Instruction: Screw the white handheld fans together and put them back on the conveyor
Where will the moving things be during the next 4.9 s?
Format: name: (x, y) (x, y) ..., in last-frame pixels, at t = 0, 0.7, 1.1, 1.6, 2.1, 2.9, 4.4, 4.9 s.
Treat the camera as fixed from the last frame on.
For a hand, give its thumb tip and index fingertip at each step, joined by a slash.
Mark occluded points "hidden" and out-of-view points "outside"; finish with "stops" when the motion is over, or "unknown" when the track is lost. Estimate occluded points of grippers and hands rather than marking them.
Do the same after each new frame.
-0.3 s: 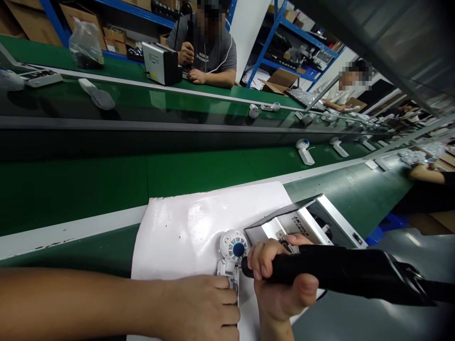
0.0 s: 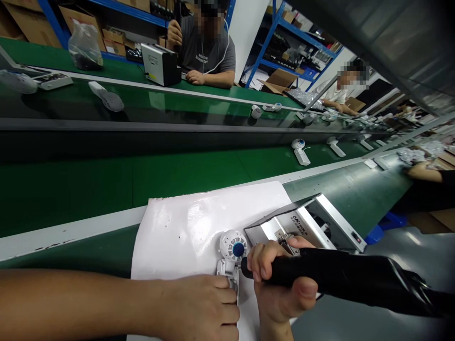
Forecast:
black electric screwdriver: (334, 275) (334, 277) (337, 280) (340, 286) (342, 286) (343, 286) hidden (408, 286)
white handheld fan: (230, 266) (230, 266) (232, 267) (233, 267) (233, 267) (233, 266) (121, 173) (121, 173)
white handheld fan: (300, 151) (300, 151) (300, 151) (300, 151) (300, 151) (300, 151) (300, 151) (233, 202)
left hand: outside/(222, 333) outside/(222, 333) outside/(221, 333) outside/(222, 332) outside/(221, 331) (230, 340)/(221, 330) (220, 184)/(219, 178) (232, 240)/(230, 240)
right hand: (318, 284)/(292, 246) (314, 287)/(288, 248) (332, 288)/(301, 250) (330, 289)/(309, 255) (327, 288)/(308, 255) (318, 285)/(299, 258) unknown

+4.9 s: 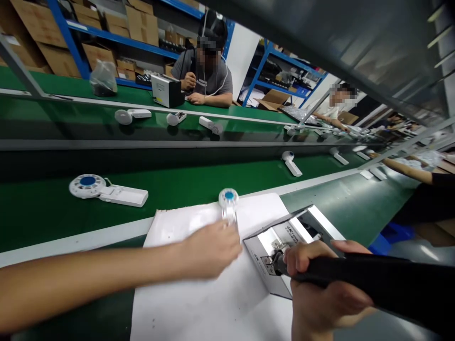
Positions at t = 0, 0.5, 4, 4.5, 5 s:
black electric screwdriver: (366, 279) (302, 274) (289, 260) (350, 274) (323, 289)
white handheld fan: (229, 212) (223, 271) (226, 268) (231, 268) (231, 270)
left hand: (232, 250)/(229, 250) outside/(225, 339) outside outside outside/(225, 340)
right hand: (382, 303)/(338, 244) (352, 324)/(280, 246) (269, 284)/(250, 246) (421, 323)/(356, 253) (381, 332)/(307, 257)

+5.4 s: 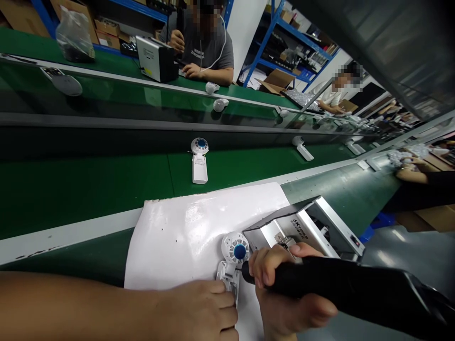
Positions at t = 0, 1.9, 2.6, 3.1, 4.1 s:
black electric screwdriver: (341, 289) (353, 332) (303, 263) (391, 314) (334, 271)
white handheld fan: (230, 268) outside outside hidden hidden
white handheld fan: (200, 159) (228, 261) (223, 265) (229, 265) (228, 264)
left hand: outside/(223, 336) (227, 326)/(222, 324) outside/(220, 336) stops
right hand: (355, 321)/(297, 254) (361, 308)/outside (281, 302)/(251, 241) outside/(403, 270) (327, 298)/(284, 246)

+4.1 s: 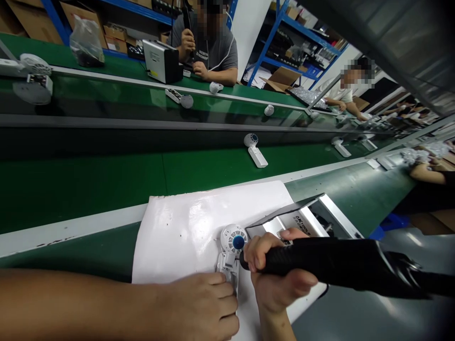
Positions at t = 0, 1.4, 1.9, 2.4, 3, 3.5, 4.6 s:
black electric screwdriver: (331, 262) (383, 332) (374, 319) (365, 307) (310, 261) hidden (336, 267)
white handheld fan: (230, 258) (135, 170) (135, 170) (135, 170) (135, 170) (135, 170) hidden
white handheld fan: (255, 151) (229, 153) (231, 164) (238, 263) (233, 260) stops
left hand: (232, 339)/(222, 327) (234, 177)/(232, 167) (240, 185)/(237, 183) (235, 340)/(229, 325) (235, 339)/(227, 328) (239, 331)/(229, 323) (236, 336)/(228, 327)
right hand: (323, 286)/(284, 239) outside/(349, 271) unknown

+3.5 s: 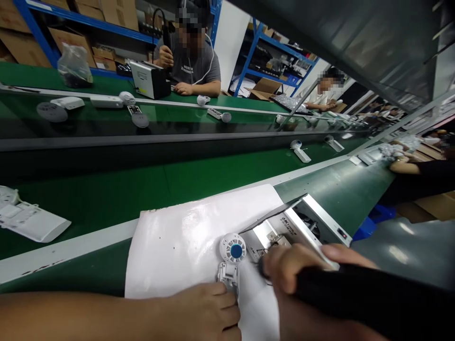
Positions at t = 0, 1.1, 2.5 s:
black electric screwdriver: hidden (312, 262) (307, 301)

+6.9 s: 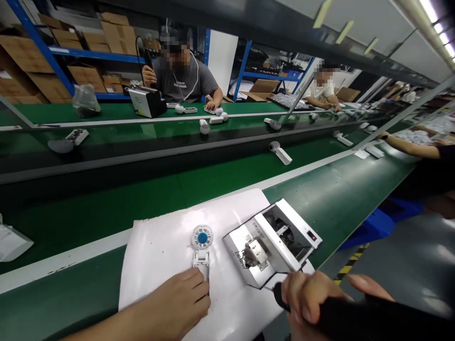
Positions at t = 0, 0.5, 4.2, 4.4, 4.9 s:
black electric screwdriver: (363, 320) (273, 278) (222, 264) (223, 257) (299, 308)
white handheld fan: (202, 254) (210, 269) (211, 269) (208, 268) (155, 214)
left hand: (205, 310)/(202, 310) (212, 340)/(203, 334) (214, 331)/(206, 328) (213, 334)/(205, 328) (174, 241)/(176, 241)
right hand: outside/(359, 278) (288, 311)/(265, 244) (225, 286)/(217, 245) (199, 277)/(203, 243) outside/(309, 276)

